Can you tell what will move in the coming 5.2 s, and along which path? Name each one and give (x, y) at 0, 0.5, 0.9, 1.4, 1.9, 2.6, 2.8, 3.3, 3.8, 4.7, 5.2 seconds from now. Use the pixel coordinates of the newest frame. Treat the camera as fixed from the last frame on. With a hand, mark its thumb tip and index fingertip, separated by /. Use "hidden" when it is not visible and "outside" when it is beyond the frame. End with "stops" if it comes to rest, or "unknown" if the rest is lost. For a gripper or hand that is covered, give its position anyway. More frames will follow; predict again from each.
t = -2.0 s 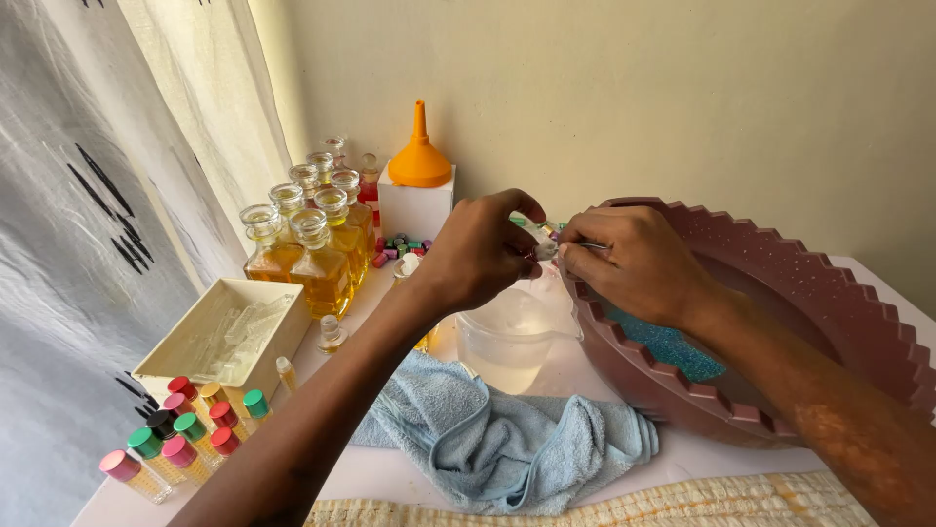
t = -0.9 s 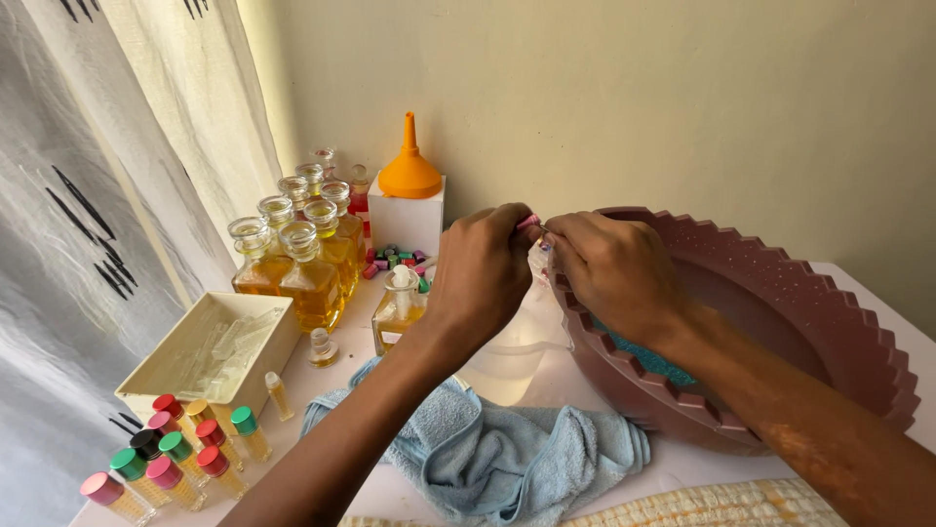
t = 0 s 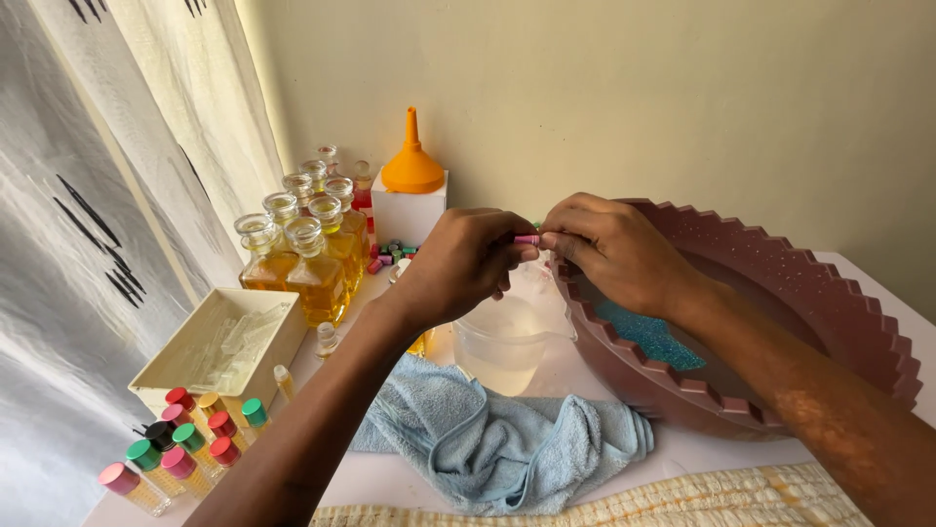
small pink bottle cap: (526, 239) (516, 229) (527, 248) (517, 227) (539, 251) (524, 218) (517, 220) (537, 270) (514, 254) (524, 223) (516, 238)
wire-handled cleaning swab: hidden (539, 243) (551, 240) hidden hidden (545, 229) (557, 232) (580, 216) (575, 226) (562, 222) (550, 235)
left hand: (528, 253)/(536, 245) (517, 234)/(522, 221) (535, 256)/(544, 254) (515, 229)/(526, 220) (546, 262)/(548, 254) (534, 223)/(536, 213) (527, 228)/(527, 214) (540, 279)/(544, 270) (514, 267)/(517, 258) (528, 220)/(534, 222) (513, 241)/(520, 237)
right hand: (552, 234)/(543, 243) (542, 250)/(545, 261) (558, 228)/(558, 229) (550, 233)/(557, 258) (571, 210)/(574, 237) (549, 233)/(558, 262) (547, 234)/(562, 260) (571, 209)/(576, 207) (574, 207)/(573, 223) (564, 213)/(559, 229) (551, 232)/(547, 229)

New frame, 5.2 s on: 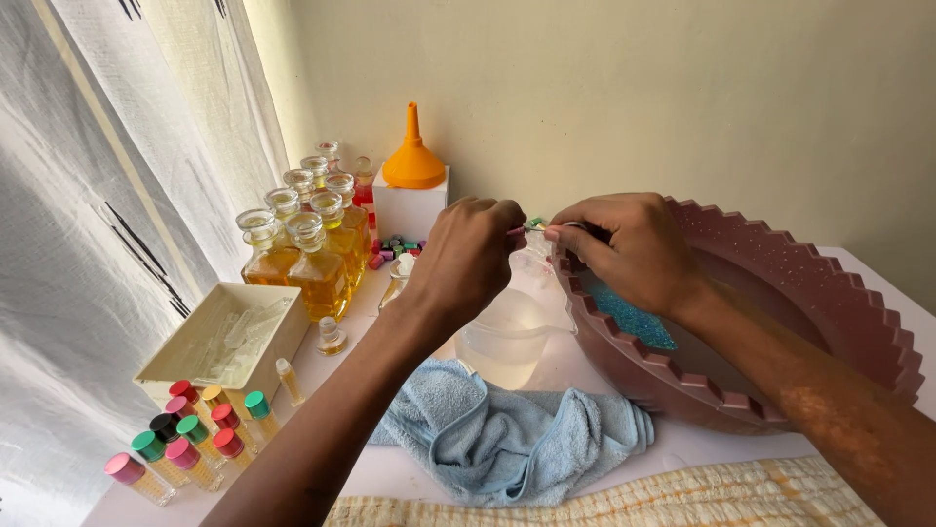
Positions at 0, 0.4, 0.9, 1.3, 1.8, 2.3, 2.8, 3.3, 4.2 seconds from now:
small pink bottle cap: (516, 231) (520, 225) (485, 238) hidden hidden hidden hidden hidden hidden
wire-handled cleaning swab: (550, 228) (560, 226) (549, 285) (540, 332) (526, 350) (526, 350) hidden hidden hidden
glittery blue scrub pad: (633, 318) (633, 318) (633, 318) (633, 318) (633, 318) (633, 318) (659, 305) (657, 307) (647, 313)
left hand: (513, 235)/(521, 230) (514, 230)/(521, 224) (489, 245)/(489, 236) (500, 239)/(504, 246) (539, 233)/(546, 239) (582, 249)/(590, 235) (640, 339)/(629, 290) (643, 344)/(633, 302) (626, 265)/(624, 264)
right hand: (551, 225)/(547, 222) (566, 219)/(556, 227) (577, 257)/(571, 253) (523, 350)/(524, 323) (623, 268)/(620, 244) (627, 276)/(620, 251) (699, 311)/(699, 316) (665, 263)/(658, 257) (651, 331)/(642, 322)

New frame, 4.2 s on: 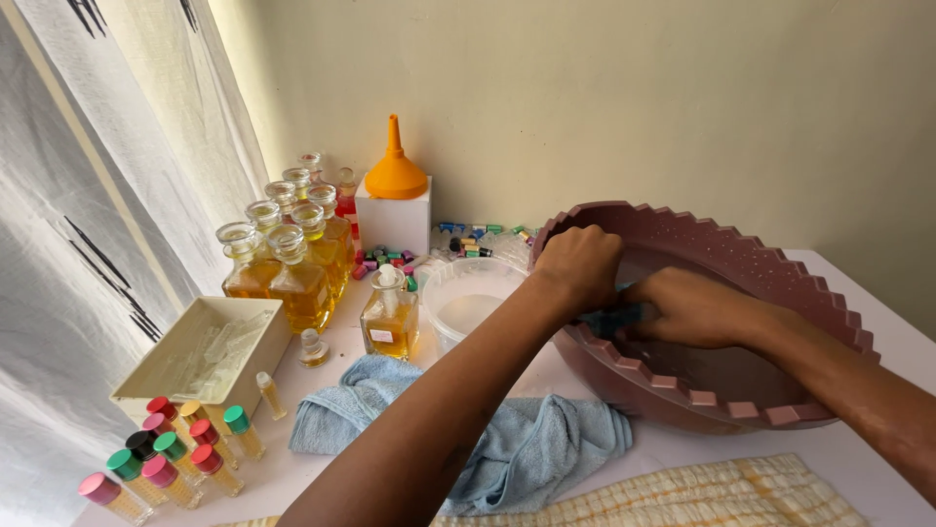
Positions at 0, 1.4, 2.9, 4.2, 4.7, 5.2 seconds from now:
small pink bottle cap: hidden hidden hidden hidden (699, 257) (675, 276)
glittery blue scrub pad: (614, 316) (643, 333) (664, 270) (696, 300) (710, 303) (690, 329)
left hand: (603, 271)/(602, 270) (628, 309)/(640, 302) (653, 215)/(645, 221) (710, 310)/(653, 304) (606, 462)/(594, 453) outside
right hand: (629, 334)/(620, 326) (644, 323)/(655, 306) (685, 272)/(671, 244) (679, 278)/(727, 301) (693, 268)/(705, 268) (670, 295)/(690, 301)

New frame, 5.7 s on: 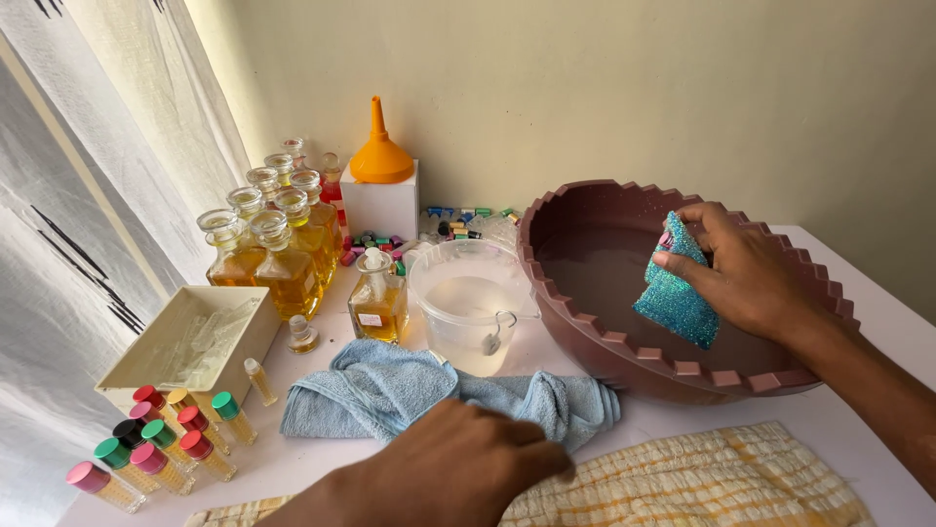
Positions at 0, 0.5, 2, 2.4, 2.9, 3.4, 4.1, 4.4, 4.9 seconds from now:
small pink bottle cap: (665, 240) (649, 211) (627, 208) hidden hidden hidden (636, 203) (617, 187) (564, 182)
glittery blue scrub pad: (676, 288) (666, 261) (654, 218) (641, 207) (668, 202) (662, 226) (668, 228) (651, 239) (626, 223)
left hand: (541, 502)/(567, 475) (646, 221)/(627, 205) (636, 209)/(623, 224) (631, 171)/(640, 195) (653, 181)/(671, 215) (649, 174)/(633, 221) (658, 215)/(636, 212) (645, 217)/(618, 197) (579, 204)/(563, 184)
right hand: (661, 257)/(675, 222) (642, 224)/(667, 226) (655, 192)/(637, 193) (639, 206)/(629, 160) (670, 185)/(677, 222) (654, 215)/(654, 224) (659, 212)/(652, 173) (622, 252)/(635, 175) (660, 241)/(656, 217)

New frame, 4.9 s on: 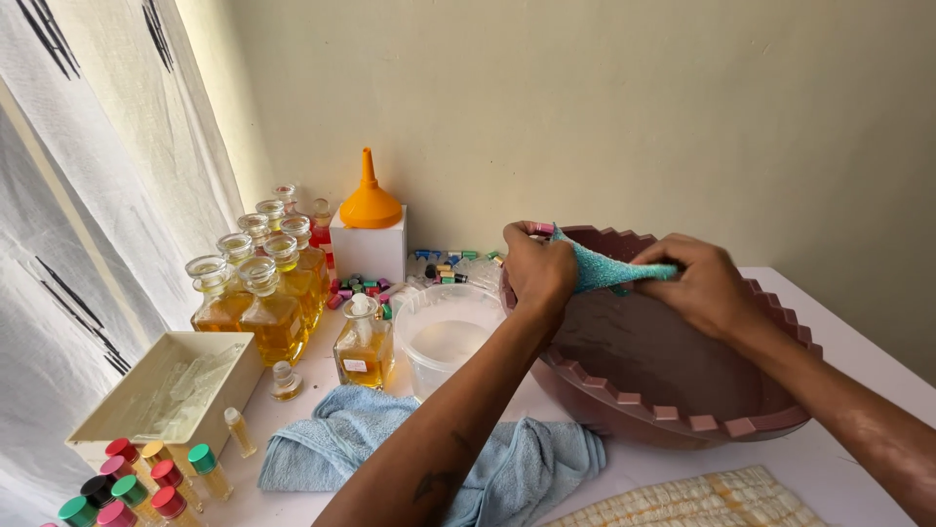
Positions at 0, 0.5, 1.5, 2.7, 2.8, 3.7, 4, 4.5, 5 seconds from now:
small pink bottle cap: (543, 230) (562, 238) (607, 256) hidden hidden (616, 265) (613, 264) (606, 262) hidden
glittery blue scrub pad: (603, 269) (685, 279) (652, 313) (656, 302) (659, 302) (664, 291) (666, 291) (660, 300) (665, 293)
left hand: (557, 251)/(542, 232) (609, 267)/(588, 251) (619, 276)/(612, 273) (603, 253)/(606, 269) (594, 251)/(609, 263) (613, 256)/(620, 267) (623, 253)/(617, 272) (636, 259)/(627, 273) (622, 235)/(626, 284)
right hand: (634, 286)/(629, 264) (668, 231)/(687, 238) (617, 274)/(599, 241) (622, 279)/(612, 255) (629, 277)/(616, 253) (632, 277)/(626, 263) (633, 277)/(631, 261) (631, 285)/(623, 268) (637, 270)/(636, 268)

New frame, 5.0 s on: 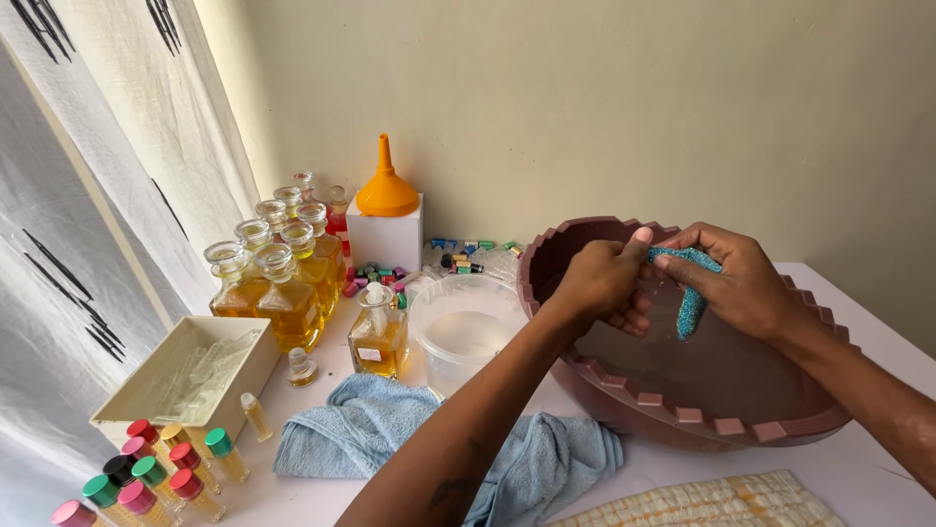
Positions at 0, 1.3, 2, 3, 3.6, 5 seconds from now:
left hand: (648, 225)/(651, 276) (672, 245)/(655, 268) (645, 224)/(652, 280) (655, 225)/(650, 275) (659, 243)/(668, 226) (667, 236)/(644, 242)
right hand: (663, 261)/(661, 260) (669, 270)/(670, 251) (667, 267)/(664, 255) (670, 255)/(670, 249) (676, 240)/(673, 240) (671, 254)/(660, 246)

